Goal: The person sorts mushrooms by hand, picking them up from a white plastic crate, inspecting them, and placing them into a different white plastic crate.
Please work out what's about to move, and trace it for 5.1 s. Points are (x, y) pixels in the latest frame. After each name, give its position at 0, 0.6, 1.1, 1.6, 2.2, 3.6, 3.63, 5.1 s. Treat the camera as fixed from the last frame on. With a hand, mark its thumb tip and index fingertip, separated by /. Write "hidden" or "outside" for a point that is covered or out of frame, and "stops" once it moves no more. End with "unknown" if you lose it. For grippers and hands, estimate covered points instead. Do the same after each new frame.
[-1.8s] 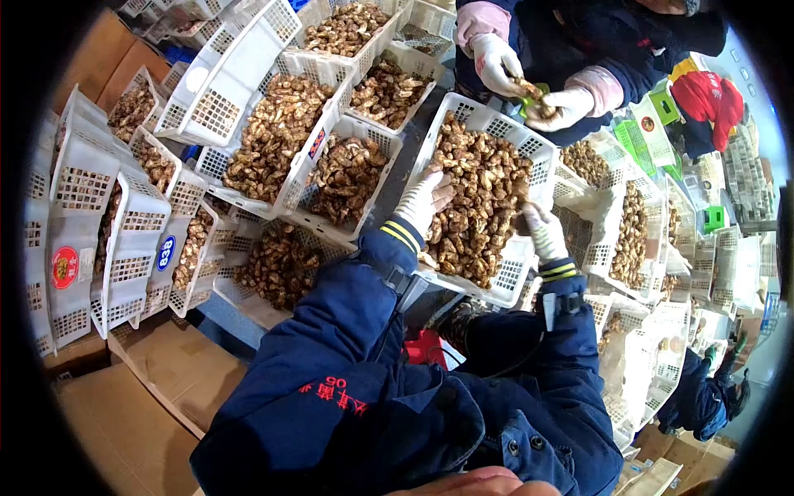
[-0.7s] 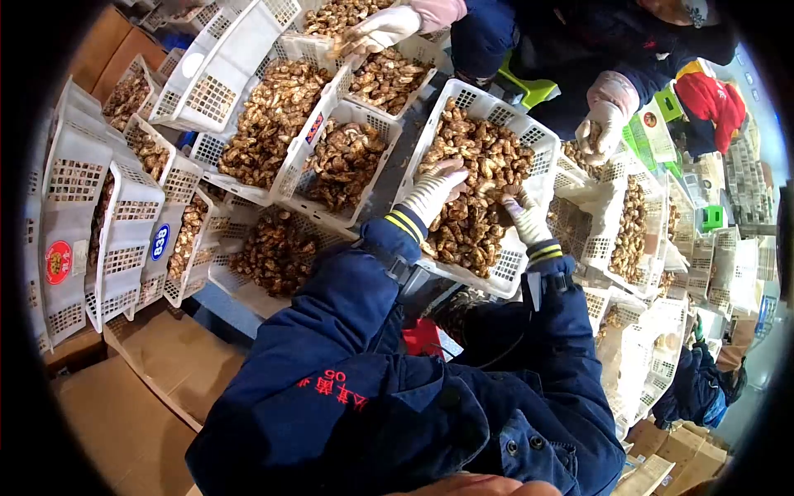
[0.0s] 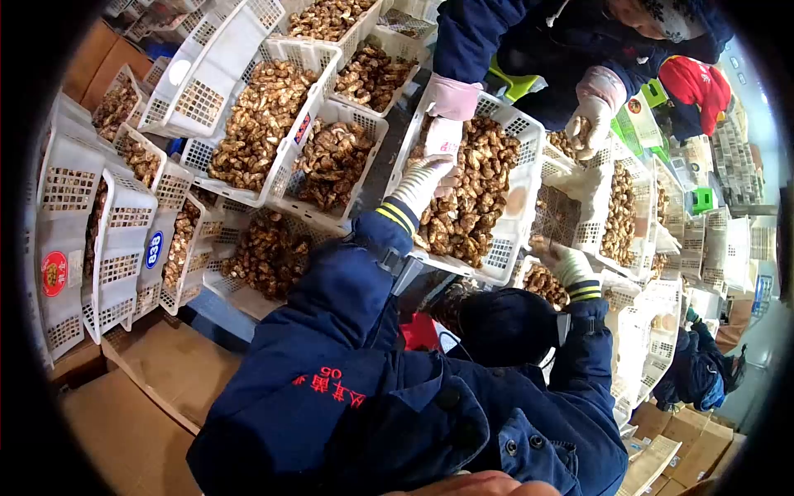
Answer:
brown mushroom: hidden hidden (485, 202) (477, 193) (524, 207) hidden hidden hidden
left hand: (447, 163)/(453, 161) (451, 166)/(456, 162) (469, 182)/(470, 191) (455, 157)/(467, 167) (461, 167)/(468, 172) (452, 223)/(451, 210) (449, 218)/(450, 207) (437, 170)/(440, 168)
right hand: (539, 256)/(546, 247) (484, 200)/(486, 198) (485, 200)/(486, 192) (490, 189)/(483, 185) (522, 209)/(522, 192) (603, 316)/(599, 307) (605, 310)/(600, 301) (473, 221)/(474, 223)

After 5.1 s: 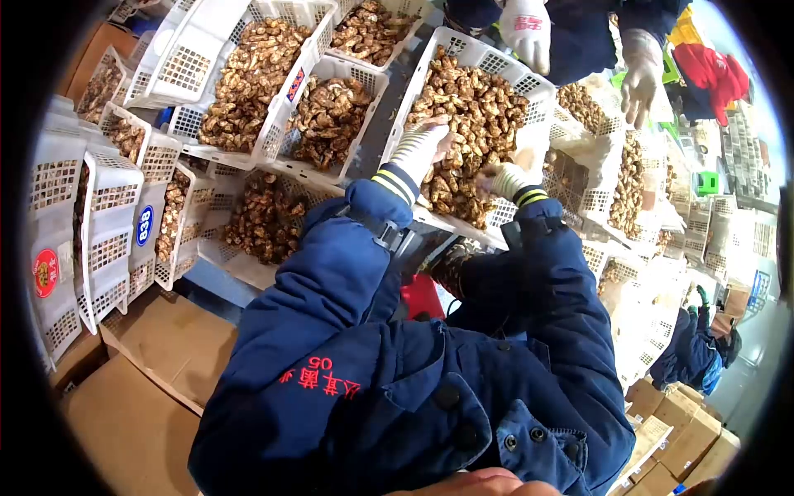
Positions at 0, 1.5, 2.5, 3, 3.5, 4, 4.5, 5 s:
brown mushroom with pale stem: (489, 171) (433, 129) (444, 141) (433, 131) (429, 129) (431, 130) (435, 137) (453, 138)
brown mushroom: hidden hidden hidden (444, 158) (474, 129) (478, 133) (483, 121) (486, 114)
left hand: (441, 125)/(445, 123) (427, 100)/(438, 108) (448, 118)/(460, 118) (429, 109)/(437, 108) (426, 110)/(433, 107) (427, 111)/(434, 109) (445, 132)/(438, 115) (442, 129)/(451, 120)
right hand: (479, 181)/(479, 183) (456, 201)/(470, 181) (464, 166)/(469, 149) (446, 161)/(444, 141) (495, 132)/(478, 117) (500, 121)/(480, 117) (516, 122)/(479, 111) (501, 123)/(482, 107)

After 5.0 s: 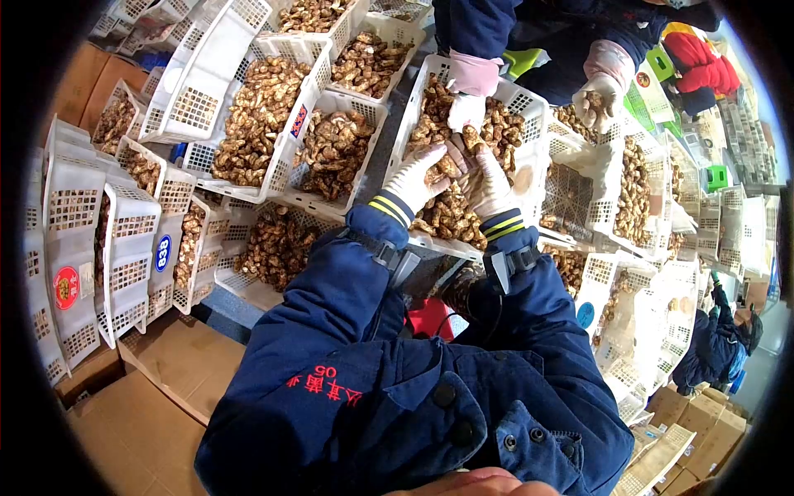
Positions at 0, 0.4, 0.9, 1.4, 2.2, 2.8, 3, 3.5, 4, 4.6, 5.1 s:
brown mushroom with pale stem: (444, 165) (443, 157) (439, 162) (470, 161) (561, 181) hidden hidden hidden hidden hidden hidden
left hand: (433, 157)/(442, 147) (432, 146)/(437, 138) (441, 148)/(439, 139) (446, 137)/(467, 138) (429, 134)/(448, 145) (432, 136)/(448, 140) (433, 137)/(446, 143) (401, 122)/(414, 121) (367, 109)/(379, 107) stops
right hand: (485, 146)/(468, 132) (467, 163)/(479, 136) (558, 156)/(538, 150) (510, 165)/(476, 159) (579, 166)/(568, 166) (502, 171)/(501, 163) (484, 188)/(485, 175) (480, 179)/(480, 168) (450, 182)/(447, 169) (442, 170)/(438, 156) (423, 161)/(417, 141)

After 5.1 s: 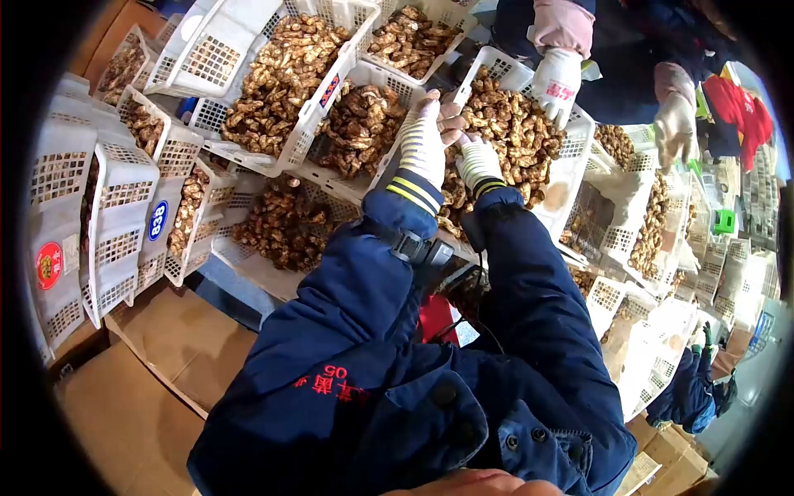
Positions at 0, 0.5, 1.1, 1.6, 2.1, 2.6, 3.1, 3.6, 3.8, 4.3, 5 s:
brown mushroom with pale stem: (457, 144) (467, 145) (436, 112) (439, 112) hidden hidden hidden hidden hidden hidden hidden
brown mushroom: hidden hidden hidden hidden hidden hidden (572, 255) (554, 251) (540, 241) (558, 249) (568, 261)
left hand: (431, 99)/(436, 94) (473, 123)/(480, 130) (455, 109)/(448, 103) (458, 106)/(459, 103) (466, 111)/(467, 108) (499, 159)/(500, 154) (542, 245)/(544, 217) (542, 256)/(548, 234) (537, 246)/(539, 227) (537, 233)/(535, 215) (534, 230)/(527, 212)
right hand: (462, 159)/(460, 136) (501, 124)/(496, 119) (481, 164)/(483, 148) (522, 148)/(513, 147) (478, 173)/(482, 165) (590, 241)/(584, 223) (585, 264)/(584, 248) (575, 266)/(576, 255) (571, 260)/(567, 244) (561, 263)/(556, 243) (580, 274)/(563, 269)

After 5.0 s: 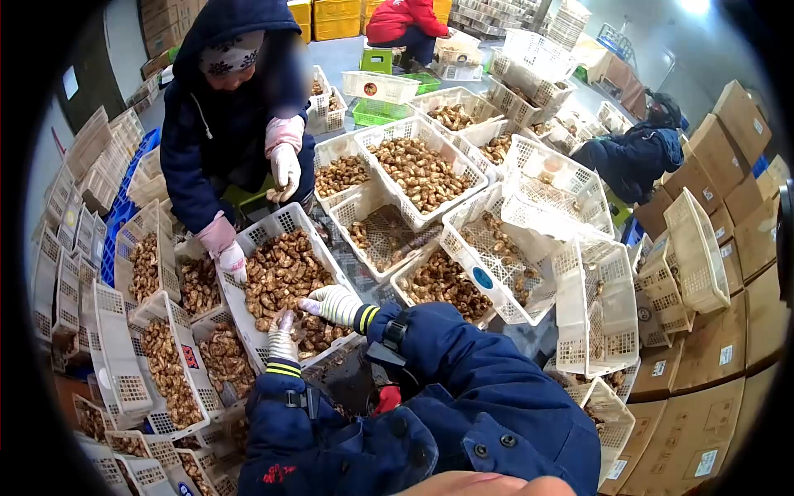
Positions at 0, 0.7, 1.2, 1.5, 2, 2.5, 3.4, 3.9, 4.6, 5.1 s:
brown mushroom: (295, 306) (291, 315) (299, 298) (301, 290) (292, 292) (286, 297) (329, 236) hidden hidden hidden
left hand: (289, 312)/(286, 307) (302, 317)/(296, 309) (290, 311)/(289, 304) (280, 310)/(281, 303) (275, 308)/(278, 301) (284, 310)/(271, 296) (328, 344)/(324, 324) (301, 322)/(297, 309) (236, 307)/(236, 302) (236, 308)/(236, 304)
right hand: (302, 303)/(312, 308) (297, 308)/(297, 312) (303, 294)/(300, 288) (315, 254)/(294, 270) (296, 286)/(291, 279) (295, 294)/(288, 287) (337, 213)/(328, 218) (318, 255)/(316, 254) (300, 301)/(299, 288) (298, 300)/(298, 292)

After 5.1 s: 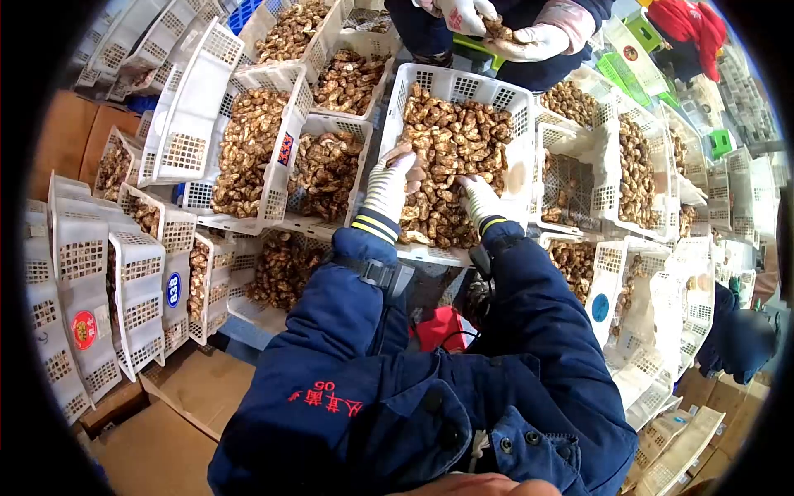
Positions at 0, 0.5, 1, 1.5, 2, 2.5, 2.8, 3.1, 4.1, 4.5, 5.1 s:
brown mushroom: (460, 187) (490, 167) (474, 168) (543, 239) hidden hidden hidden hidden hidden hidden hidden
brown mushroom with pale stem: hidden hidden hidden hidden hidden (421, 178) (435, 181) (443, 185) (447, 185) (457, 196) (553, 172)
left hand: (408, 155)/(409, 149) (406, 153)/(409, 146) (406, 149)/(405, 144) (404, 150)/(405, 144) (407, 151)/(409, 144) (418, 155)/(428, 153) (409, 145)/(442, 152) (414, 146)/(449, 151) (430, 159)/(452, 154) (450, 165)/(464, 158) (412, 148)/(428, 150)
right hand: (462, 184)/(464, 175) (500, 156)/(489, 155) (480, 160)/(477, 144) (548, 240)/(549, 230) (471, 236)/(475, 226) (479, 190)/(475, 177) (469, 187)/(470, 175) (467, 186)/(460, 176) (475, 177)/(459, 171) (466, 182)/(461, 177) (578, 158)/(566, 153)

